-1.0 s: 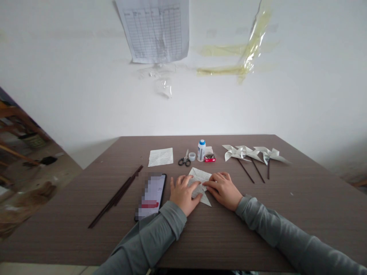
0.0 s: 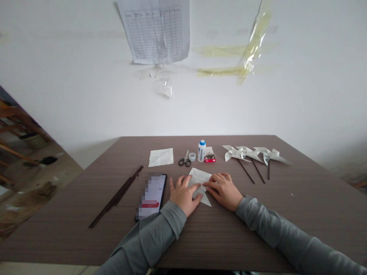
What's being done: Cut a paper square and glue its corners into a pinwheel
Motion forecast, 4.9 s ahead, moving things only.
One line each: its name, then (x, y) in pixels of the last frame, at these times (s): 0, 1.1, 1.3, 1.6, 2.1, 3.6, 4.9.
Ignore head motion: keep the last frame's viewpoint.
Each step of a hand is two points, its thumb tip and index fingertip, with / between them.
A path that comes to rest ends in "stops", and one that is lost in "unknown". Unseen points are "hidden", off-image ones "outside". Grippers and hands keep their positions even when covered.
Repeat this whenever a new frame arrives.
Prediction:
white glue bottle with blue top: (202, 151) (202, 151) (202, 151) (202, 151) (202, 151) (214, 165) (206, 172)
left hand: (197, 194)/(200, 186) (191, 193)/(200, 183) (188, 192)/(197, 180) (189, 191)/(198, 181) (187, 190)/(193, 181) (187, 191)/(196, 185) (193, 195)/(200, 190)
right hand: (205, 186)/(199, 188) (207, 185)/(200, 187) (210, 183)/(201, 182) (216, 183)/(205, 180) (214, 173)/(203, 166) (212, 167)/(209, 165) (201, 178)/(206, 178)

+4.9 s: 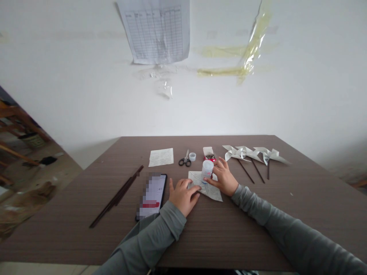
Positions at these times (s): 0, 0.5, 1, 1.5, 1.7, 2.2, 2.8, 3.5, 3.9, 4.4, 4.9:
white glue bottle with blue top: (207, 172) (216, 168) (215, 159) (204, 150) stops
right hand: (202, 178)/(207, 177) (210, 168)/(207, 163) (219, 160)/(209, 156) (204, 152)/(199, 151) (202, 152)/(196, 152) (203, 156)/(195, 152) (208, 182)/(206, 182) (211, 191)/(201, 192) (205, 184)/(203, 186) (204, 185)/(201, 190) (205, 186)/(200, 189)

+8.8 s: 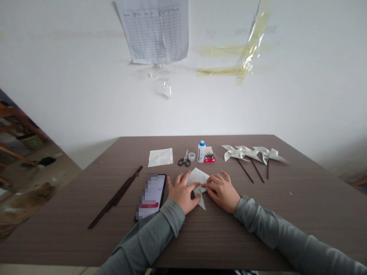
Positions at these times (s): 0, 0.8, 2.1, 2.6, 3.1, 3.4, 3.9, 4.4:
left hand: (195, 195)/(200, 185) (194, 195)/(199, 186) (189, 192)/(195, 179) (189, 192)/(196, 179) (191, 193)/(200, 187) (190, 192)/(198, 190) stops
right hand: (206, 186)/(199, 189) (205, 186)/(199, 189) (213, 181)/(202, 179) (214, 187)/(201, 188) (214, 187)/(201, 187) (215, 184)/(201, 182) (208, 161)/(198, 155) (207, 155)/(195, 148)

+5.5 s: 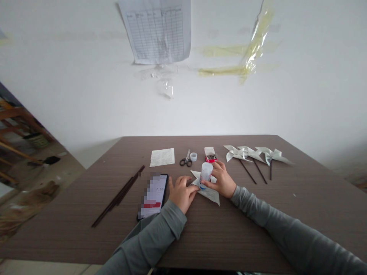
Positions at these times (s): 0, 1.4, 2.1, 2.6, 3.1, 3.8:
white glue bottle with blue top: (205, 176) (213, 168) (215, 160) (202, 153) stops
left hand: (190, 190)/(199, 191) (191, 191)/(199, 191) (195, 192)/(199, 193) (195, 191)/(197, 193) (199, 197)/(196, 194) (192, 192)/(195, 187)
right hand: (200, 180)/(204, 180) (206, 171)/(205, 164) (216, 161)/(209, 158) (203, 156)/(196, 155) (205, 157)/(196, 154) (208, 195)/(203, 192)

